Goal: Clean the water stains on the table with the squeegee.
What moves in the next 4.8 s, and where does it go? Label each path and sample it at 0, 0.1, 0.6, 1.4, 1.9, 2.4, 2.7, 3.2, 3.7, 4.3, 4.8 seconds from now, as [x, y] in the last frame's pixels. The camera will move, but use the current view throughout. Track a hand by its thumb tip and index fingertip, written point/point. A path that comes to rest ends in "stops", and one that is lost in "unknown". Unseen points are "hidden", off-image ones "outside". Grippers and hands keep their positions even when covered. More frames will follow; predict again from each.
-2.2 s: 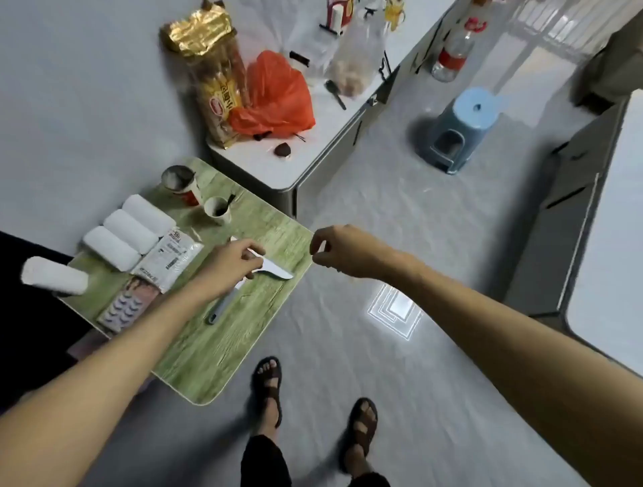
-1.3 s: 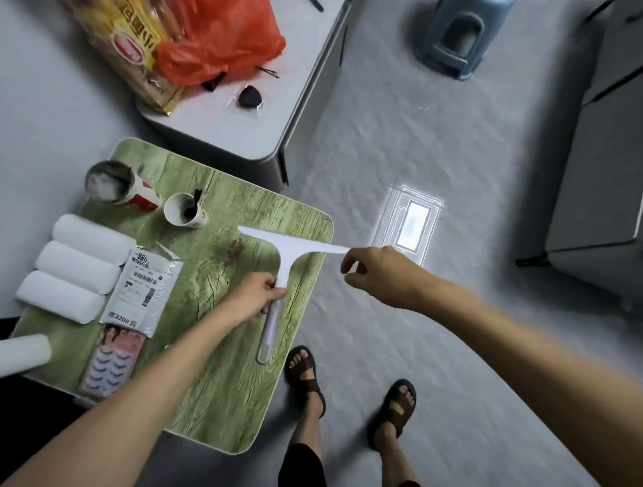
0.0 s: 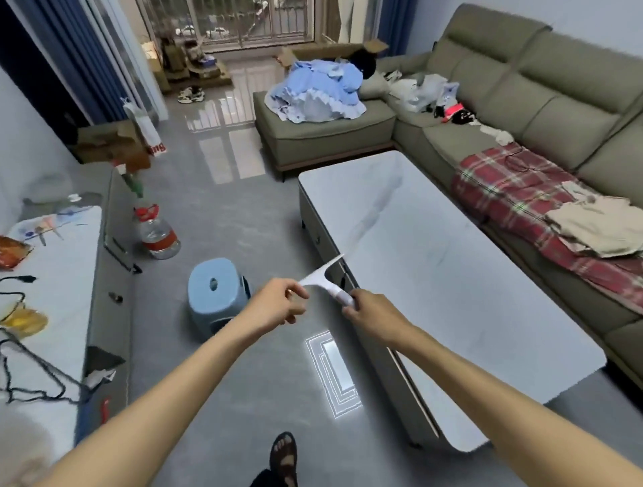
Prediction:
white squeegee: [320, 280] [337, 251] [377, 172] [397, 143] [395, 141] [389, 157] [406, 147] [388, 161] [391, 145] [385, 157] [373, 146]
left hand: [300, 308]/[307, 300] [304, 260]/[314, 258] [346, 166]/[348, 165] [354, 149]/[355, 150] [348, 167]/[349, 167] [347, 164]/[350, 167] [348, 164]/[350, 168] [348, 165]/[351, 168] [346, 166]/[349, 169] [342, 161]/[343, 157] [332, 164]/[334, 162]
right hand: [348, 306]/[351, 311] [362, 268]/[366, 275] [387, 180]/[393, 187] [395, 147]/[400, 148] [396, 145]/[396, 146] [390, 160]/[392, 160] [404, 151]/[404, 152] [385, 161]/[390, 164] [387, 152]/[393, 150] [385, 159]/[389, 158] [373, 154]/[377, 150]

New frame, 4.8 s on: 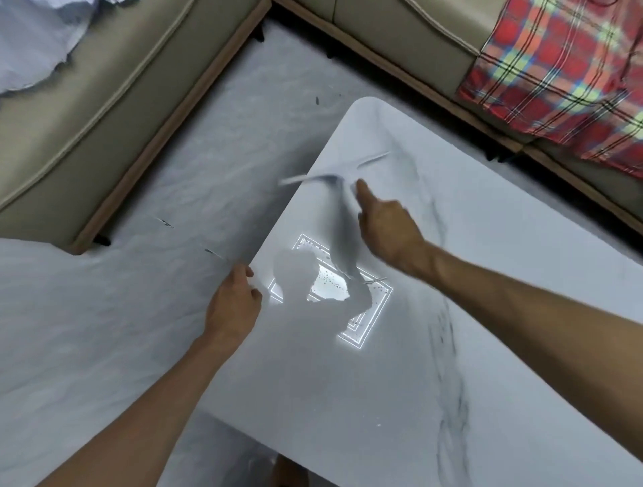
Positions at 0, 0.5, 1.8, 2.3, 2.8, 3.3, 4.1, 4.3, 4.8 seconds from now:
white squeegee: [347, 174] [333, 283] [218, 415] [224, 437] [300, 384] [254, 445] [307, 467] [261, 472] [454, 456]
left hand: [249, 288]/[247, 274] [224, 289]/[223, 287] [181, 415]/[171, 380] [163, 417]/[158, 392] [216, 417]/[220, 396] [205, 402]/[206, 399] [224, 417]/[223, 405] [229, 430]/[230, 414] [313, 450]/[315, 444]
right hand: [368, 217]/[362, 181] [380, 322]/[350, 287] [281, 405]/[246, 394] [273, 436]/[250, 417] [358, 402]/[335, 379] [309, 450]/[283, 435] [357, 469]/[333, 452] [315, 464]/[295, 449] [519, 462]/[487, 441]

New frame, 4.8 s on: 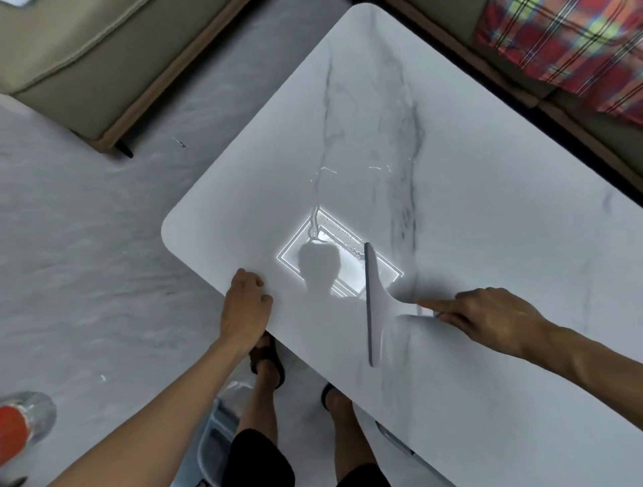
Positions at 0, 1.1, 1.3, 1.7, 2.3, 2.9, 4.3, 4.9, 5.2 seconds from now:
white squeegee: [383, 306] [368, 321] [260, 313] [309, 249] [453, 112] [430, 110] [431, 209] [483, 120] [492, 206]
left hand: [261, 292]/[263, 288] [242, 303]/[248, 294] [212, 300]/[219, 286] [243, 280]/[242, 269] [290, 219]/[289, 211] [293, 203]/[295, 199] [295, 223]/[303, 209] [340, 227]/[347, 214] [369, 230]/[376, 219]
right hand: [440, 311]/[416, 297] [412, 316]/[387, 306] [303, 299]/[285, 293] [362, 250]/[343, 241] [465, 152]/[464, 132] [453, 158]/[449, 131] [493, 240]/[467, 212] [495, 162]/[496, 139] [524, 249]/[516, 215]

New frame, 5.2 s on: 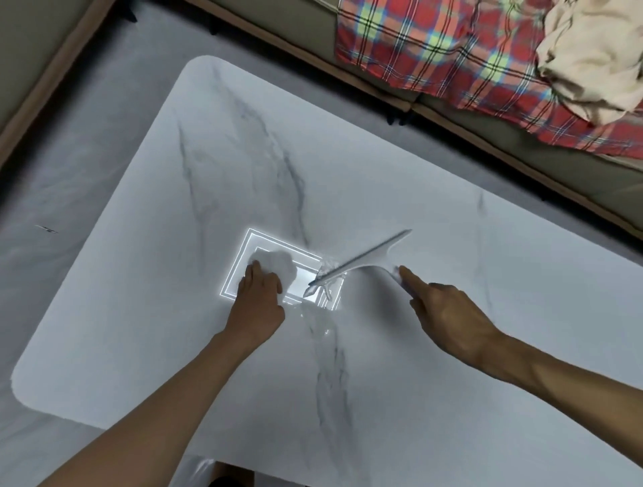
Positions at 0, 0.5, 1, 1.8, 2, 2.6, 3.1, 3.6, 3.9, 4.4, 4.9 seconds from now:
white squeegee: [376, 259] [414, 171] [446, 211] [458, 257] [490, 197] [406, 281] [450, 200] [317, 273] [360, 347] [162, 468] [218, 416]
left hand: [270, 305]/[276, 289] [281, 299]/[287, 289] [292, 299]/[288, 298] [284, 293]/[292, 296] [285, 292]/[294, 298] [283, 313]/[289, 315] [260, 349]/[264, 338] [241, 374]/[249, 362] [240, 393]/[246, 385] [101, 436]/[105, 422] [163, 443]/[165, 418]
right hand: [414, 299]/[399, 263] [423, 211]/[423, 193] [453, 252]/[461, 222] [455, 301]/[471, 262] [475, 228]/[491, 209] [442, 335]/[426, 292] [446, 221]/[438, 217] [356, 316]/[344, 277] [413, 391]/[394, 353] [227, 456]/[193, 437] [295, 415]/[259, 402]

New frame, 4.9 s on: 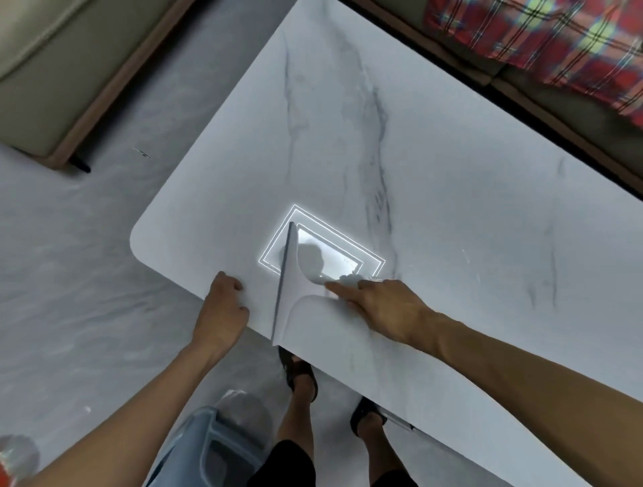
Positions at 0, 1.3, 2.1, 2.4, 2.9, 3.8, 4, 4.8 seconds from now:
white squeegee: [296, 286] [482, 356] [335, 317] [448, 316] [356, 366] [407, 349] [470, 364] [459, 413]
left hand: [241, 308]/[246, 289] [331, 362]/[338, 352] [283, 345]/[285, 334] [339, 338]/[334, 349] [284, 342]/[290, 351] [334, 363]/[337, 355] [369, 373]/[369, 366] [380, 385]/[383, 378]
right hand: [361, 301]/[333, 281] [544, 379]/[515, 354] [384, 319]/[361, 306] [515, 338]/[491, 317] [409, 369]/[383, 351] [469, 373]/[447, 349] [538, 393]/[513, 367] [518, 419]/[492, 400]

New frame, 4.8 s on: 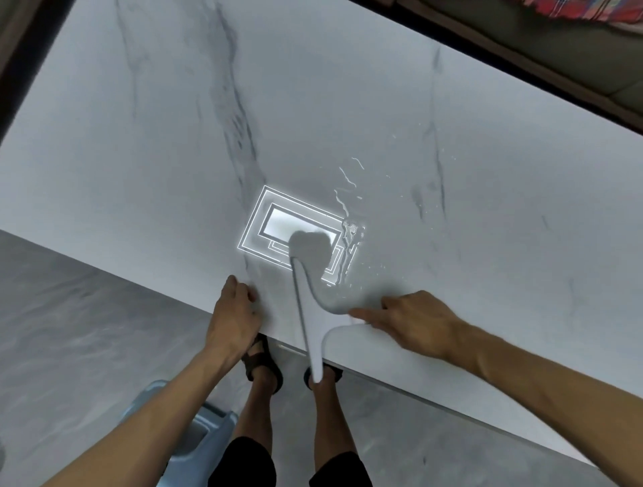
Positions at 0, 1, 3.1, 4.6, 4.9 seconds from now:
white squeegee: [320, 320] [383, 296] [476, 149] [360, 62] [355, 174]
left hand: [249, 310]/[253, 303] [266, 295]/[268, 291] [327, 213]/[315, 199] [297, 254]/[293, 242] [296, 253]/[294, 242]
right hand: [381, 317]/[353, 303] [438, 290]/[413, 279] [487, 182]/[481, 154] [373, 104]/[365, 74] [413, 205]/[385, 176]

